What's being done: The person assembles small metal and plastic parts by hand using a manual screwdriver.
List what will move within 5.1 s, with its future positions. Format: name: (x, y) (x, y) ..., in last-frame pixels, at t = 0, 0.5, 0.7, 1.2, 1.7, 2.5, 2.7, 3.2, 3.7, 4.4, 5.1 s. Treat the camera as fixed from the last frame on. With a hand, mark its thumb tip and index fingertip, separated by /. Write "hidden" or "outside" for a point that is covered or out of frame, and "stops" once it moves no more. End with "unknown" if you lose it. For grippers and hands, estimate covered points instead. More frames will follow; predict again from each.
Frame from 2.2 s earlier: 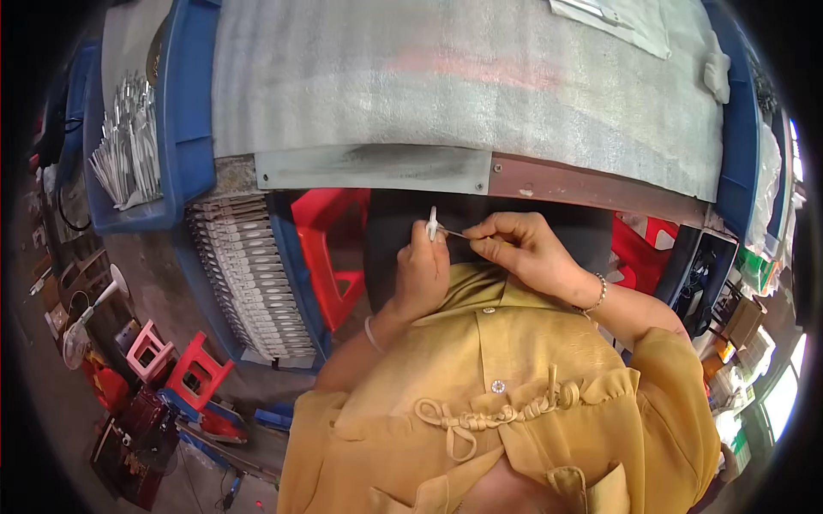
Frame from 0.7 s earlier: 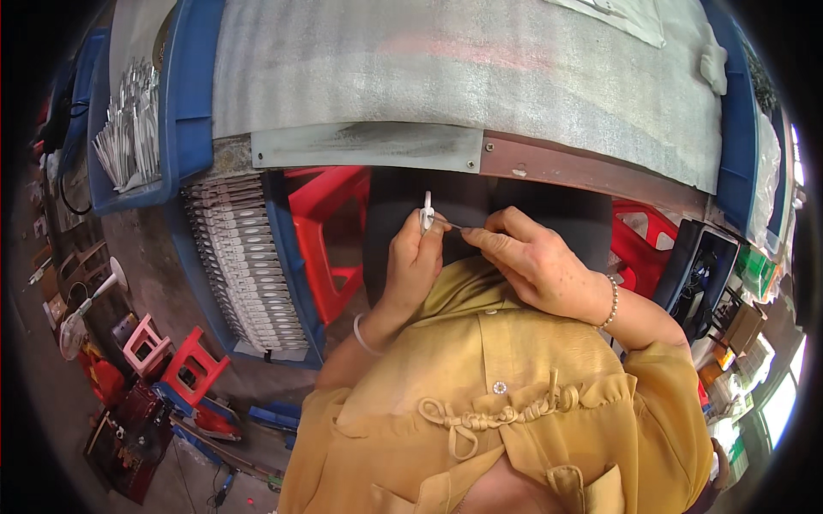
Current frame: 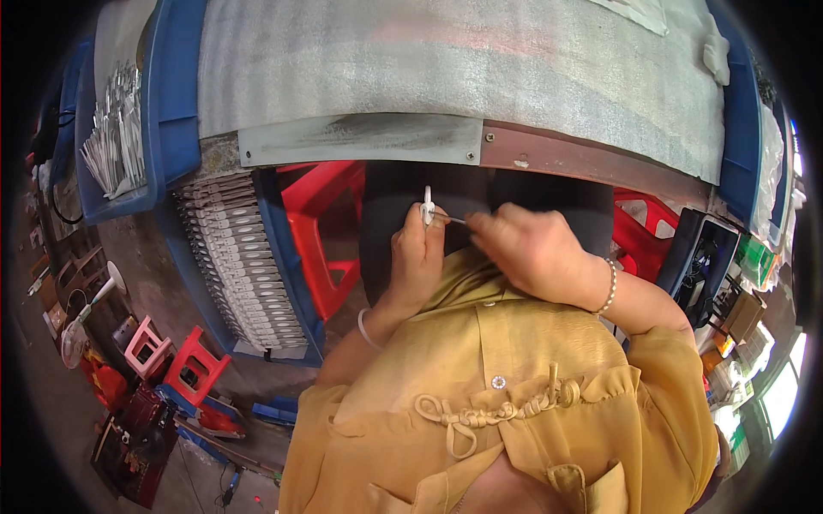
metal drawing compass with white head: (428, 215) (427, 214) (424, 211) (422, 210) (422, 213) (424, 211) (422, 210) (430, 242) (447, 224) (435, 227) (433, 248)
yellow-handled screwdriver: (472, 225) (466, 224) (469, 222) (474, 229) (480, 225) (467, 221) (468, 220) (511, 208) (500, 204) stops
left hand: (436, 218)/(441, 223) (439, 218)/(433, 215) (435, 214)/(428, 210) (436, 218)/(442, 221) (434, 218)/(442, 222) (433, 215)/(432, 215) (431, 215)/(429, 211) (433, 220)/(452, 230) (456, 234)/(466, 227) (430, 239)/(432, 224) (428, 258)/(429, 239)
right hand: (484, 243)/(480, 225) (486, 242)/(470, 221) (473, 233)/(462, 216) (496, 255)/(480, 229) (494, 239)/(482, 218) (475, 238)/(462, 215) (471, 228)/(464, 215) (523, 227)/(510, 203) (450, 263)/(451, 269) (433, 266)/(449, 280) (427, 284)/(444, 297)

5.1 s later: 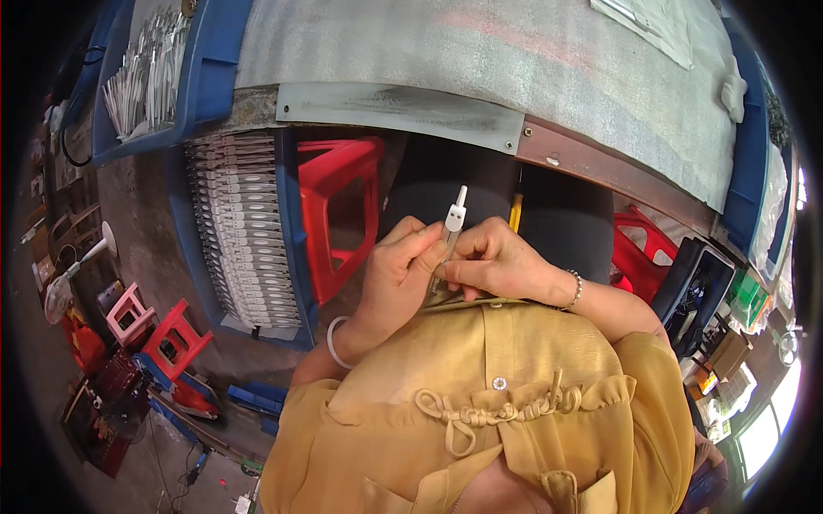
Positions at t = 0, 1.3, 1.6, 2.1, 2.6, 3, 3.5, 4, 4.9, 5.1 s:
metal drawing compass with white head: (450, 236) (439, 247) (435, 233) (447, 213) (456, 211) (458, 212) (459, 211) (454, 208) stops
yellow-handled screwdriver: (517, 206) (517, 206) (517, 206) (524, 201) (508, 241) (513, 241) (497, 231) (509, 227) (496, 225) (512, 217)
left hand: (444, 246)/(447, 228) (416, 242)/(453, 244) (416, 233)/(434, 232) (452, 224)/(467, 230) (466, 218)/(482, 225) (470, 222)/(469, 229) (467, 218)/(456, 220) (461, 211)/(452, 212) (466, 213)/(462, 220) (460, 211)/(457, 212)
right hand: (441, 272)/(454, 288) (444, 270)/(455, 293) (495, 246)/(490, 256) (515, 215)/(530, 177) (524, 272)/(508, 244) (518, 254)/(506, 226) (511, 254)/(493, 225) (503, 236)/(495, 219) (515, 250)/(503, 225) (507, 223)/(500, 206)

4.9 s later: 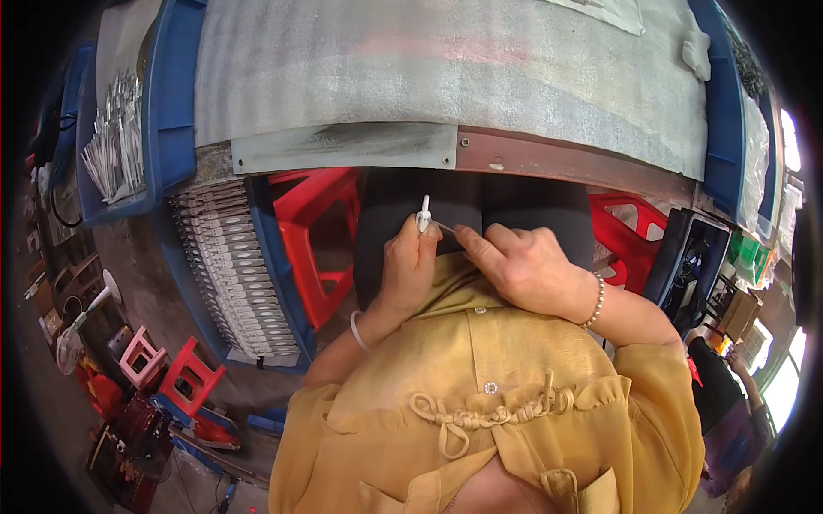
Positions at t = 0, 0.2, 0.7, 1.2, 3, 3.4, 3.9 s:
metal drawing compass with white head: (423, 222) (422, 220) (417, 219) (407, 216) (416, 292) (412, 297) (404, 278)
yellow-handled screwdriver: (463, 235) (476, 226) (453, 226) (494, 244) hidden hidden hidden
white foam wiping piece: (696, 53) (696, 53) (696, 53) (696, 53) (439, 253) (437, 229) (427, 234)
left hand: (433, 227)/(432, 234) (428, 225)/(427, 227) (427, 222)/(421, 228) (414, 223)/(428, 230) (417, 266)/(441, 281) (404, 274)/(426, 284) (401, 289)/(395, 274)
right hand: (485, 256)/(469, 234) (470, 233)/(462, 216) (460, 242)/(449, 222) (501, 257)/(490, 235) (452, 259)/(428, 217) (437, 246)/(416, 207) (429, 254)/(410, 209)

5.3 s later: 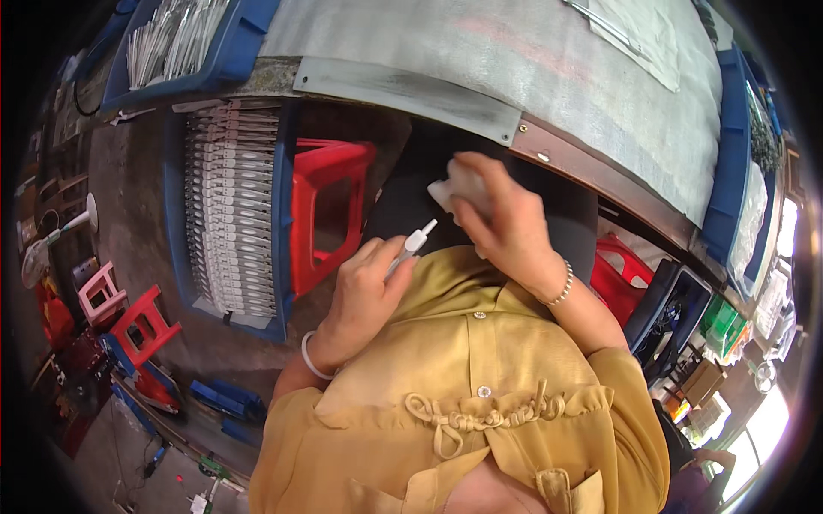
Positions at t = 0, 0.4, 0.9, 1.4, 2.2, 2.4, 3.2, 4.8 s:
metal drawing compass with white head: (406, 251) (405, 268) (415, 240) (409, 239) (408, 238) (403, 237) (389, 277) (347, 284)
white foam wiping piece: (462, 190) (447, 221) (435, 204) (431, 202) (450, 184) (424, 198) (416, 247) (707, 139)
left hand: (405, 255)/(403, 240) (404, 251)/(432, 266) (403, 258)/(405, 236) (398, 257)/(398, 235) (396, 256)/(398, 232) (392, 257)/(393, 234) (384, 252)/(410, 277) (344, 258)/(366, 239)
right hand: (458, 206)/(454, 159) (461, 233)/(455, 183) (440, 216)/(438, 173) (435, 219)/(429, 171) (439, 216)/(443, 168) (428, 222)/(427, 174) (431, 245)/(428, 192) (360, 263)/(341, 254)

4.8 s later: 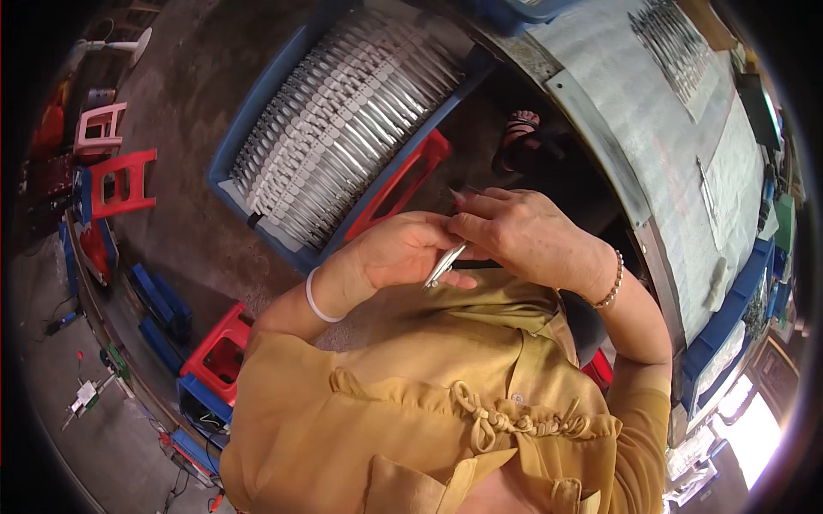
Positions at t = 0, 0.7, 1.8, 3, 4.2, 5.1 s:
metal drawing compass with white head: (449, 258) (395, 115) hidden hidden hidden hidden
yellow-handled screwdriver: (568, 272) (568, 272) hidden hidden (567, 231) (560, 232)
left hand: (457, 233)/(484, 230) (391, 205)/(405, 188) (385, 216)/(401, 202) (529, 214)/(542, 170) (506, 160)/(512, 138) (681, 480)/(698, 452)
right hand: (479, 246)/(467, 229) (404, 138)/(403, 122) (299, 98)/(295, 92) (544, 250)/(569, 219) (554, 236)/(550, 219) (550, 237)/(548, 221)

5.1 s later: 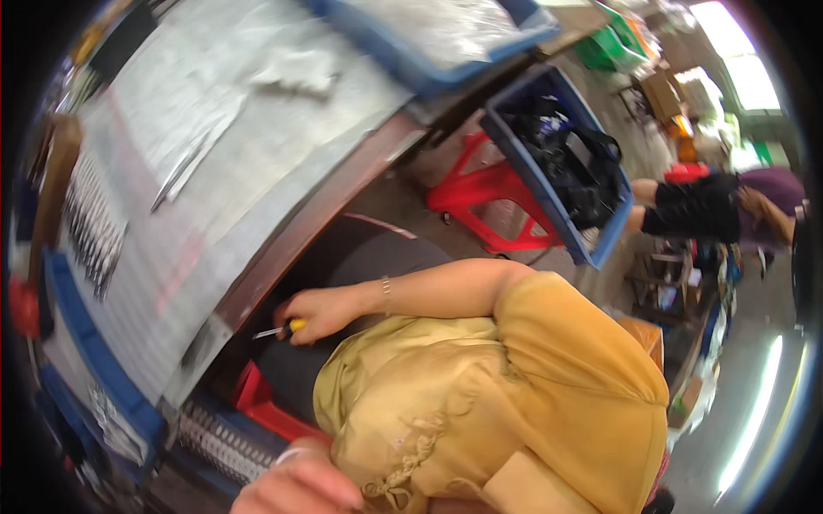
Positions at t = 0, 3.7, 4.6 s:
yellow-handled screwdriver: (293, 326) (319, 318) (325, 323)
left hand: outside (580, 422)/(582, 399) (91, 224)/(88, 213)
right hand: (297, 343)/(287, 338) (324, 334)/(315, 333) (325, 341)/(319, 339)

